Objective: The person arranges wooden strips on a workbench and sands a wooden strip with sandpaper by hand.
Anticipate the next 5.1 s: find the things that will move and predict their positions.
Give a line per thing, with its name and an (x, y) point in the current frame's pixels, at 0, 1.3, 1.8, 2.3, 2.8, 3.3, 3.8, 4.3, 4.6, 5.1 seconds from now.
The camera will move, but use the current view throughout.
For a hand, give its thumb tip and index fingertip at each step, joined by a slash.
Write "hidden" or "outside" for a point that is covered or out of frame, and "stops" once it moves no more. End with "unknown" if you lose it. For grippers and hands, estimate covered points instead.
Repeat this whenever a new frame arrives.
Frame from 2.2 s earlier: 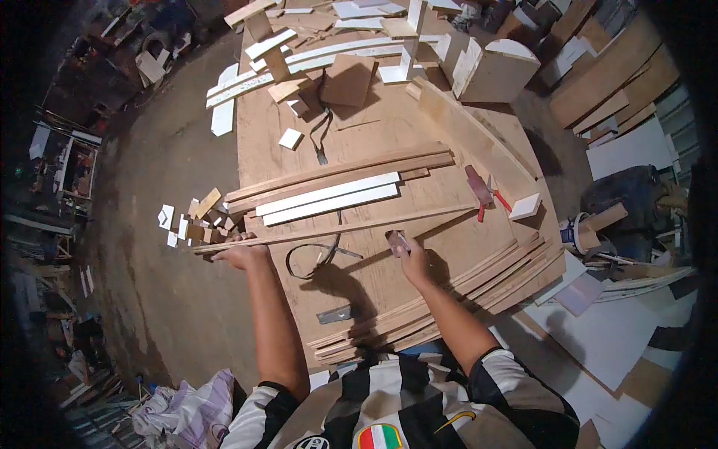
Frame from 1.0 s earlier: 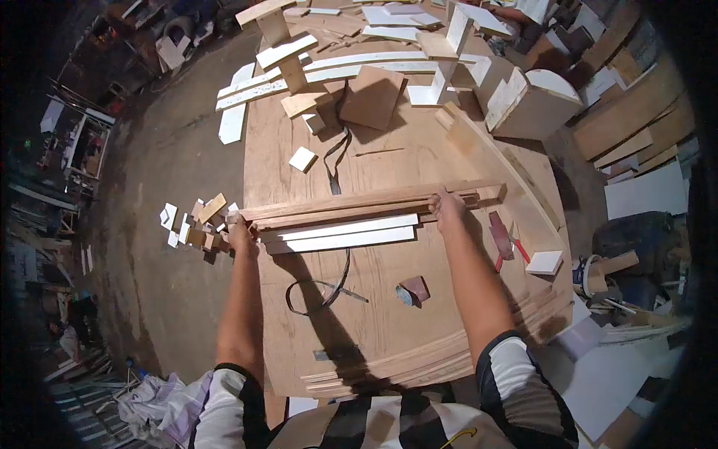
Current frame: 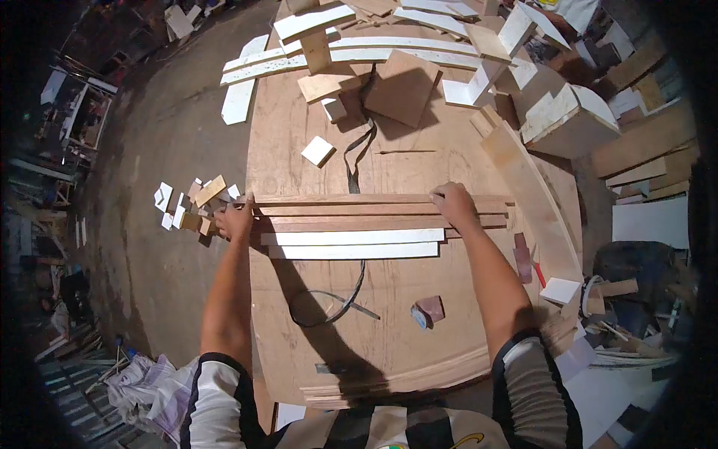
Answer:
long reddish-brown wooden strip: (432, 367) (432, 367) (432, 367) (446, 363) (448, 354) (445, 355) (424, 373) (354, 398) (290, 423) (228, 424)
left hand: (254, 197)/(233, 204) (404, 334)/(398, 314) (426, 394)/(425, 381) (419, 379)/(422, 370) (422, 373)/(420, 365) (431, 375)/(431, 364) (394, 393)/(385, 393) (265, 427)/(256, 434) outside unknown
right hand: (433, 199)/(435, 191) (430, 304)/(445, 287) (455, 382)/(468, 370) (470, 365)/(476, 353) (482, 355)/(493, 345) (474, 366)/(476, 357) (452, 389)/(454, 373) (390, 411)/(393, 395) (353, 418)/(354, 405) (284, 412)/(279, 401)

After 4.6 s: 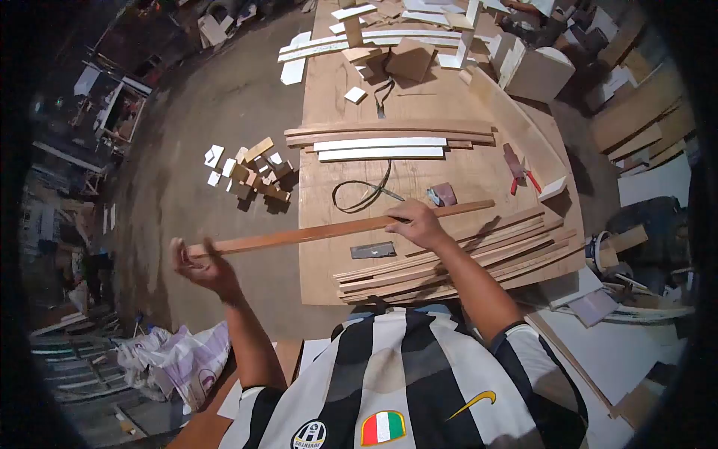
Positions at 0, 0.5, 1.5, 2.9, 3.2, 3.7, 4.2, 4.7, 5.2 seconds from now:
folded reddish sandpaper: (442, 195) (442, 195) (439, 188) (402, 197) (387, 192) (423, 204) (418, 194) (395, 192) (398, 192)
long reddish-brown wooden strip: (334, 230) (278, 220) (301, 212) (278, 246) (278, 244) (282, 223) (291, 230) (297, 234) (298, 237)
left hand: (202, 242)/(177, 242) (120, 284)/(143, 257) (111, 292)/(132, 245) (133, 326)/(166, 304) (132, 323)/(166, 302) (113, 290)/(139, 264) (105, 308)/(132, 285) (113, 324)/(137, 303) (118, 323)/(134, 306)
right hand: (388, 231)/(389, 216) (331, 214)/(330, 195) (441, 192)/(445, 189) (398, 208)/(420, 180) (394, 205)/(395, 188) (423, 214)/(432, 203) (418, 196)/(420, 189) (402, 202)/(393, 187) (407, 200)/(395, 186)

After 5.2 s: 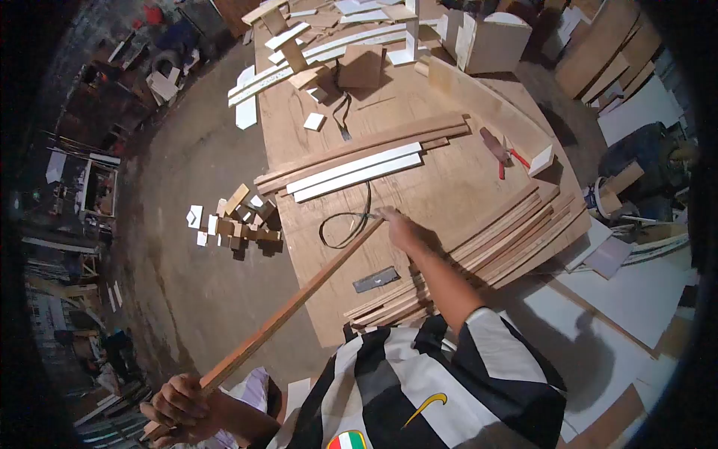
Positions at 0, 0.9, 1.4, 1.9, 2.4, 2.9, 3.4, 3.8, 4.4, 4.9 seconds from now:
folded reddish sandpaper: (385, 213) (370, 224) (377, 214) (378, 214) (370, 219) (385, 210) (359, 231) (355, 238) (351, 242) (359, 236)
long reddish-brown wooden strip: (293, 304) (288, 305) (284, 302) (284, 301) (283, 298) (282, 300) (288, 303) (289, 308) (278, 319) (260, 331)
left hand: (159, 439)/(166, 419) (154, 440)/(166, 416) (146, 429)/(161, 407) (143, 425)/(163, 406) (141, 423)/(160, 403) (140, 425)/(157, 404) (149, 437)/(162, 414) (150, 442)/(164, 418) (146, 433)/(163, 410) (147, 422)/(164, 401)
right hand: (396, 221)/(380, 209) (387, 234)/(371, 222) (388, 221)/(373, 215) (387, 231)/(375, 219) (382, 230)/(367, 216) (398, 226)/(387, 213) (376, 237)/(360, 228) (373, 243)/(355, 236) (365, 247)/(348, 241) (368, 249)/(352, 236)

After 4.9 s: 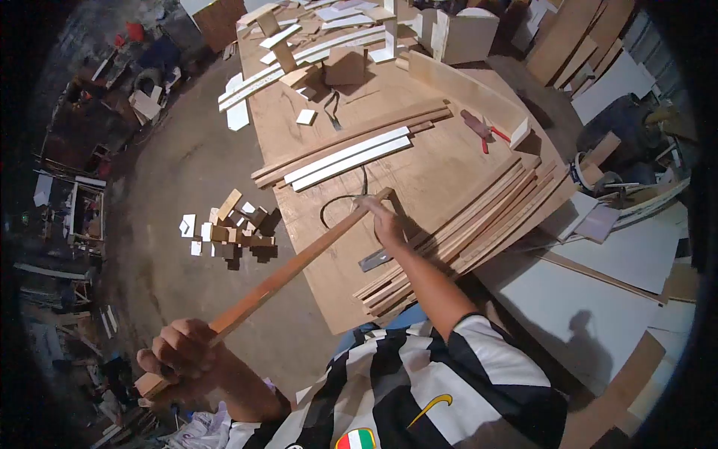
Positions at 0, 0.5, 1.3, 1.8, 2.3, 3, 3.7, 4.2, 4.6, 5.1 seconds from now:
folded reddish sandpaper: (366, 202) (388, 187) (363, 200) (388, 187) (379, 185) (360, 195) (369, 190) (388, 184) stops
long reddish-brown wooden strip: (289, 271) (320, 236) (302, 236) (303, 237) (301, 227) (300, 223) (296, 222) (300, 225) (298, 224) (299, 217)
left hand: (150, 403)/(172, 373) (138, 394)/(163, 362) (113, 356)/(136, 327) (113, 351)/(142, 329) (103, 327)/(136, 314) (97, 335)/(127, 304) (91, 322)/(114, 292) (98, 323)/(119, 295) (99, 315)/(128, 301) (95, 303)/(130, 290)
right hand: (376, 214)/(359, 203) (395, 192)/(382, 185) (371, 206)/(364, 196) (394, 197)/(384, 189) (391, 191)/(377, 179) (379, 199)/(367, 192) (385, 199)/(368, 190) (398, 197)/(379, 184) (389, 195)/(375, 188) (398, 189)/(383, 179)

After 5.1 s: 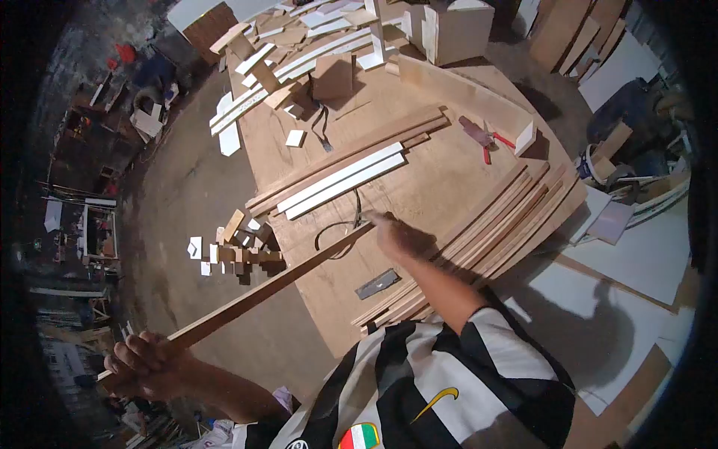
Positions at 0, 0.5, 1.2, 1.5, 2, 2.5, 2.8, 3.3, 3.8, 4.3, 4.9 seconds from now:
folded reddish sandpaper: (372, 217) (380, 214) (370, 220) (364, 225) (357, 231) (362, 223) (362, 223) (382, 215) (355, 234) (382, 220) (370, 226)
long reddish-brown wooden strip: (266, 290) (268, 290) (264, 298) (264, 303) (268, 307) (270, 296) (268, 287) (269, 295) (271, 298) (274, 297) (279, 291)
left hand: (111, 384)/(134, 373) (113, 385)/(131, 378) (114, 393)/(133, 382) (122, 405)/(136, 389) (126, 413)/(140, 389) (118, 398)/(133, 378) (114, 382)/(121, 354) (110, 390)/(125, 368) (117, 397)/(131, 378) (123, 394)/(128, 376) (125, 398)/(124, 370)
right hand: (386, 223)/(371, 211) (389, 221)/(373, 210) (379, 229)/(362, 220) (375, 236)/(361, 225) (368, 238)/(355, 228) (371, 232)/(360, 222) (373, 234)/(365, 219) (394, 225)/(379, 218) (375, 240)/(357, 230) (383, 228)/(372, 220) (390, 231)/(375, 220)

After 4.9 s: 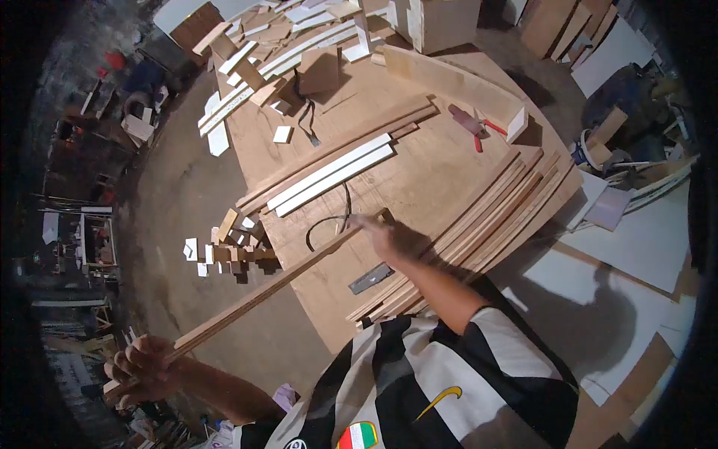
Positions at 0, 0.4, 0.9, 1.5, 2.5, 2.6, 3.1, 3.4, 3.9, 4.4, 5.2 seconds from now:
folded reddish sandpaper: (359, 220) (378, 207) (352, 218) (358, 213) (373, 204) (351, 215) (369, 205) (365, 208) (350, 216) (372, 212) (347, 226)
long reddish-brown wooden strip: (265, 292) (262, 287) (259, 284) (256, 280) (257, 282) (257, 279) (259, 277) (258, 278) (259, 281) (262, 286) (262, 290)
left hand: (123, 404)/(121, 376) (117, 393)/(118, 369) (104, 385)/(116, 364) (100, 367)/(111, 340) (106, 380)/(119, 362) (105, 378)/(118, 361) (97, 375)/(117, 360) (97, 386)/(115, 362) (103, 382)/(115, 360) (105, 368)/(122, 371) (112, 375)/(123, 374)
right hand: (380, 224)/(364, 214) (388, 221)/(377, 206) (367, 227)/(358, 215) (370, 224)/(363, 209) (382, 215)/(373, 203) (375, 221)/(360, 210) (379, 217)/(371, 207) (374, 219)/(364, 207) (362, 226)/(348, 214) (387, 223)/(371, 215) (362, 235)/(350, 224)

